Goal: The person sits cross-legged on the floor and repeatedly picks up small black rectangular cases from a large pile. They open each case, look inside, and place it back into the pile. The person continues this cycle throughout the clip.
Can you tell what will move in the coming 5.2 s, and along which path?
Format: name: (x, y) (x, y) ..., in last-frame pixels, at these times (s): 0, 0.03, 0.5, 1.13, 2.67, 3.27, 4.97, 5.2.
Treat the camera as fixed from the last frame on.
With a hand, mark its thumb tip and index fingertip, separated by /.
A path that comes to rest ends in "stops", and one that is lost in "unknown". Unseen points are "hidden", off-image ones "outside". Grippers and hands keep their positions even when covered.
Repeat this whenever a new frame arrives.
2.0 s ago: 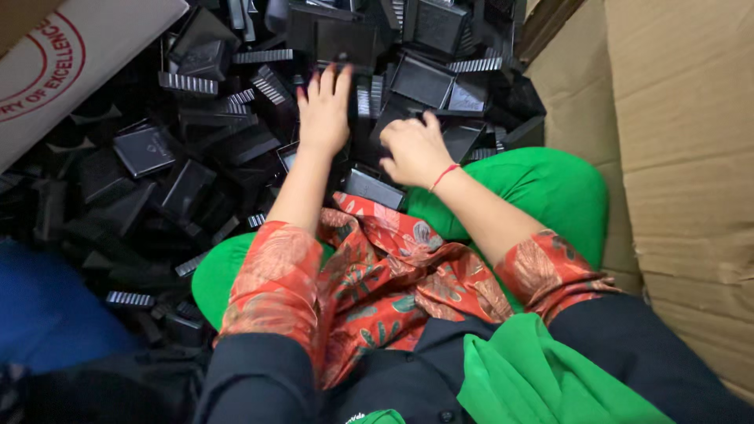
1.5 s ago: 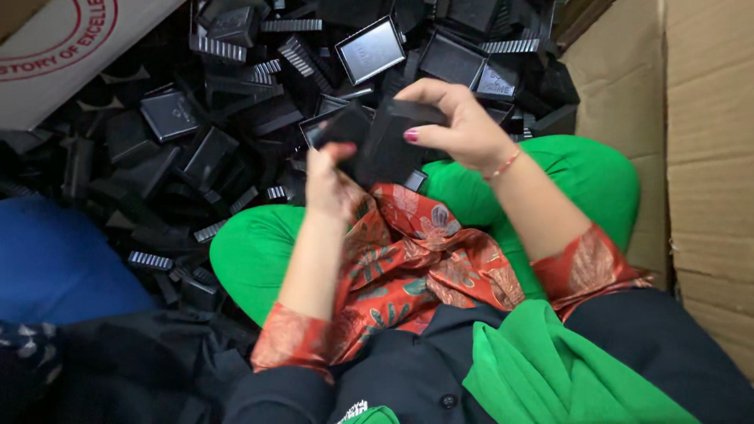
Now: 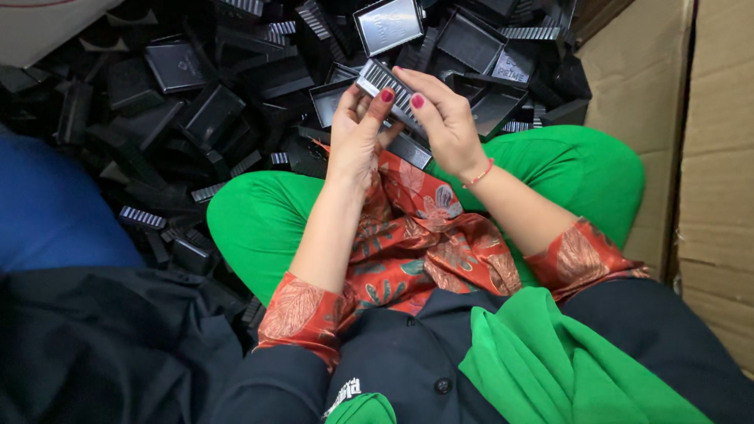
black ribbed case sleeve: (386, 92) (385, 92) (358, 126) hidden hidden hidden hidden hidden
black plastic case half: (403, 94) (402, 94) (370, 137) hidden hidden hidden hidden hidden
black plastic case tray: (409, 150) (409, 150) (399, 145) (390, 140) (354, 99) (364, 101) hidden hidden
black ribbed case sleeve: hidden hidden hidden hidden outside (380, 94) hidden hidden
left hand: (379, 94)/(372, 79) (376, 95)/(368, 81) (360, 138)/(306, 115) (286, 50)/(262, 35) (322, 104)/(346, 53) (374, 120)/(364, 73) outside (350, 21)/outside
right hand: (415, 97)/(399, 68) (409, 107)/(398, 71) (398, 157)/(373, 109) (396, 154)/(394, 122) outside (374, 134)/(358, 75) (526, 0)/outside (474, 36)/(494, 0)

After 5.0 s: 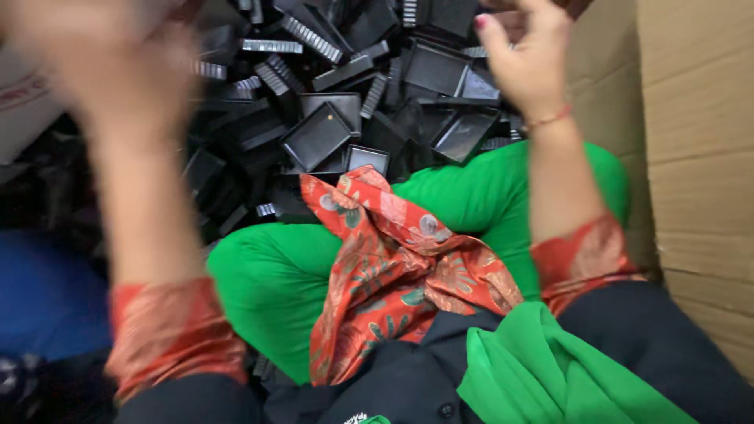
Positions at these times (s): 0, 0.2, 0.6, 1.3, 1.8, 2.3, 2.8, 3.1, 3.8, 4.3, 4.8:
black ribbed case sleeve: (312, 38) (319, 29) (342, 109) (341, 141) (349, 130) (358, 144) (347, 146) (342, 150) (342, 159) (295, 169) hidden
black plastic case tray: hidden hidden hidden (350, 30) (357, 101) (376, 115) (354, 139) (349, 144) (346, 151) (300, 161) hidden
left hand: (228, 46)/(220, 0) (317, 64)/(331, 26) (331, 108)/(321, 94) (329, 129)/(324, 107) (353, 131)/(333, 106) (364, 160)/(352, 112) (358, 169)/(339, 118) (348, 169)/(329, 123) (319, 169)/(324, 130) (270, 187)/(225, 170) (235, 24)/(216, 9)
right hand: (482, 23)/(489, 0) (440, 58)/(454, 21) (388, 108)/(384, 70) (359, 33)/(371, 10) (387, 120)/(367, 87) (379, 154)/(370, 111) (371, 181)/(349, 133) (367, 170)/(347, 137) (370, 183)/(347, 144) (377, 174)/(361, 147) (463, 33)/(456, 23)

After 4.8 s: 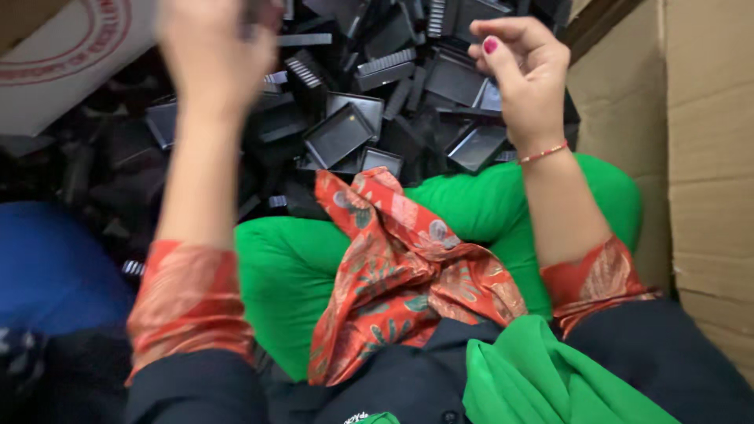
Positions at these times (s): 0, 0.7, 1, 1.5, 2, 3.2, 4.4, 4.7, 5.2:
black plastic case tray: hidden (364, 28) (305, 110) (398, 129) (408, 131) hidden hidden hidden hidden
black ribbed case sleeve: hidden (485, 74) (431, 66) (419, 126) (417, 124) hidden hidden hidden hidden
black plastic case tray: hidden hidden hidden hidden hidden hidden (366, 135) (398, 159) (422, 187)
left hand: (269, 15)/outside (367, 74)/(373, 53) (310, 106)/(304, 78) (393, 146)/(368, 86) (414, 148)/(381, 97) unknown
right hand: (490, 42)/(484, 32) (456, 108)/(477, 57) (442, 84)/(443, 78) (424, 152)/(423, 82) (435, 146)/(425, 96) (499, 116)/(515, 76) (451, 126)/(443, 83) (436, 125)/(426, 95) (439, 118)/(441, 111)

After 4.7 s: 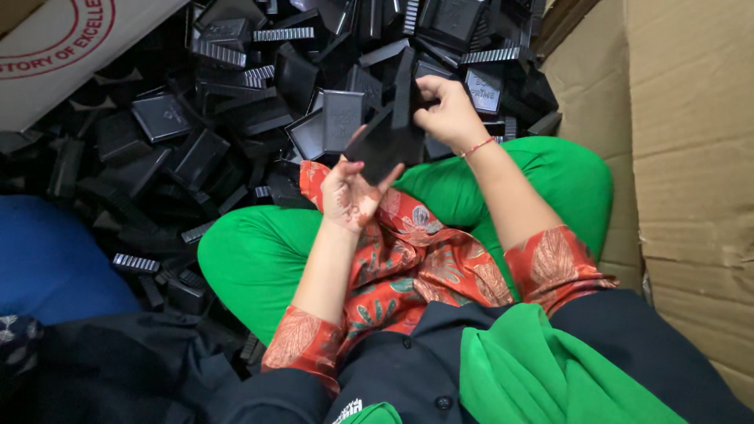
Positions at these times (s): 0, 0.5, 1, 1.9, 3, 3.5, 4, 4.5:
black plastic case tray: (379, 147) (402, 173) (356, 130) (375, 130) (372, 141) (321, 165) hidden hidden
black ribbed case sleeve: (406, 100) (422, 114) (368, 117) (381, 124) (375, 136) (319, 158) hidden hidden
left hand: (345, 158)/(360, 128) (371, 143)/(405, 135) (369, 146)/(336, 92) (383, 138)/(347, 92) (367, 152)/(330, 102) (297, 163)/(258, 149) (305, 75)/(299, 66) (362, 132)/(364, 115)
right hand: (417, 114)/(407, 86) (419, 108)/(420, 100) (398, 160)/(374, 101) (388, 147)/(377, 101) (377, 168)/(365, 112) (380, 176)/(366, 149) (458, 95)/(475, 66) (436, 95)/(439, 82)

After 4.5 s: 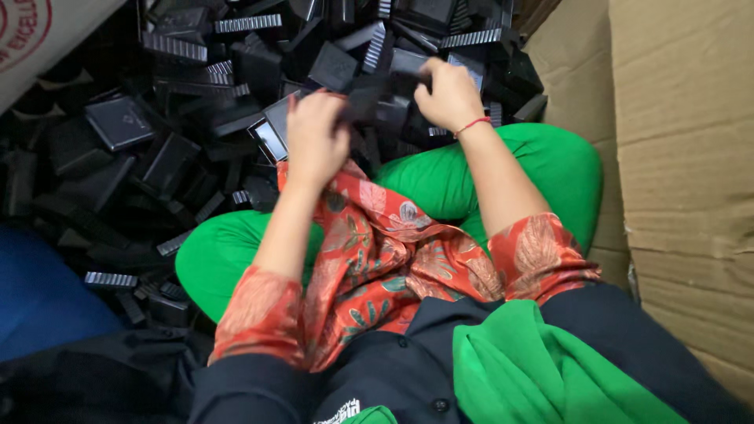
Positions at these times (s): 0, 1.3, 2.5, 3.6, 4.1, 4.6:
black plastic case half: (363, 104) (323, 120) (328, 116) (175, 139) hidden hidden
black plastic case half: hidden outside (336, 102) (184, 128) hidden hidden
left hand: (343, 126)/(343, 108) (294, 121)/(309, 76) (331, 122)/(311, 80) (227, 149)/(144, 144) (231, 50)/(186, 29) (321, 113)/(314, 104)
right hand: (417, 82)/(420, 68) (411, 32)/outside (350, 126)/(329, 87) (354, 146)/(338, 122) (368, 103)/(360, 62) (370, 86)/(373, 51)

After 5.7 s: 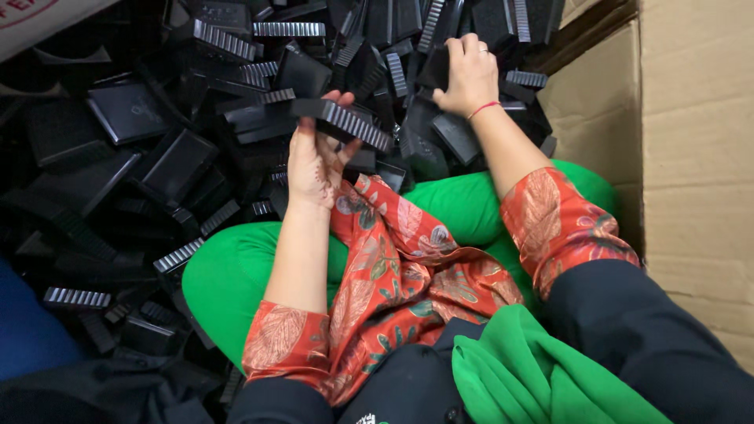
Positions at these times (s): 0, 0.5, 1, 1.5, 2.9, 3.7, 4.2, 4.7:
black ribbed case sleeve: (344, 125) (365, 135) (353, 127) (396, 157) (460, 79) (399, 155) hidden hidden
black plastic case tray: (438, 68) (445, 70) (436, 79) (412, 148) (480, 85) (405, 165) hidden hidden
black ribbed case sleeve: hidden hidden hidden hidden hidden (401, 53) (401, 53) (384, 53)
black embossed case tray: hidden hidden hidden hidden hidden (493, 130) (493, 130) (437, 135)
left hand: (305, 113)/(331, 98) (330, 121)/(347, 108) (318, 120)/(339, 111) (369, 141)/(379, 128) (475, 140)/(418, 32) (423, 162)/(338, 119) outside (372, 81)/(368, 51)
right hand: (439, 81)/(449, 37) (435, 95)/(440, 54) (431, 82)/(437, 76) (417, 117)/(414, 103) (484, 135)/(506, 71) (423, 184)/(411, 134) (560, 40)/(576, 8) (428, 140)/(441, 100)

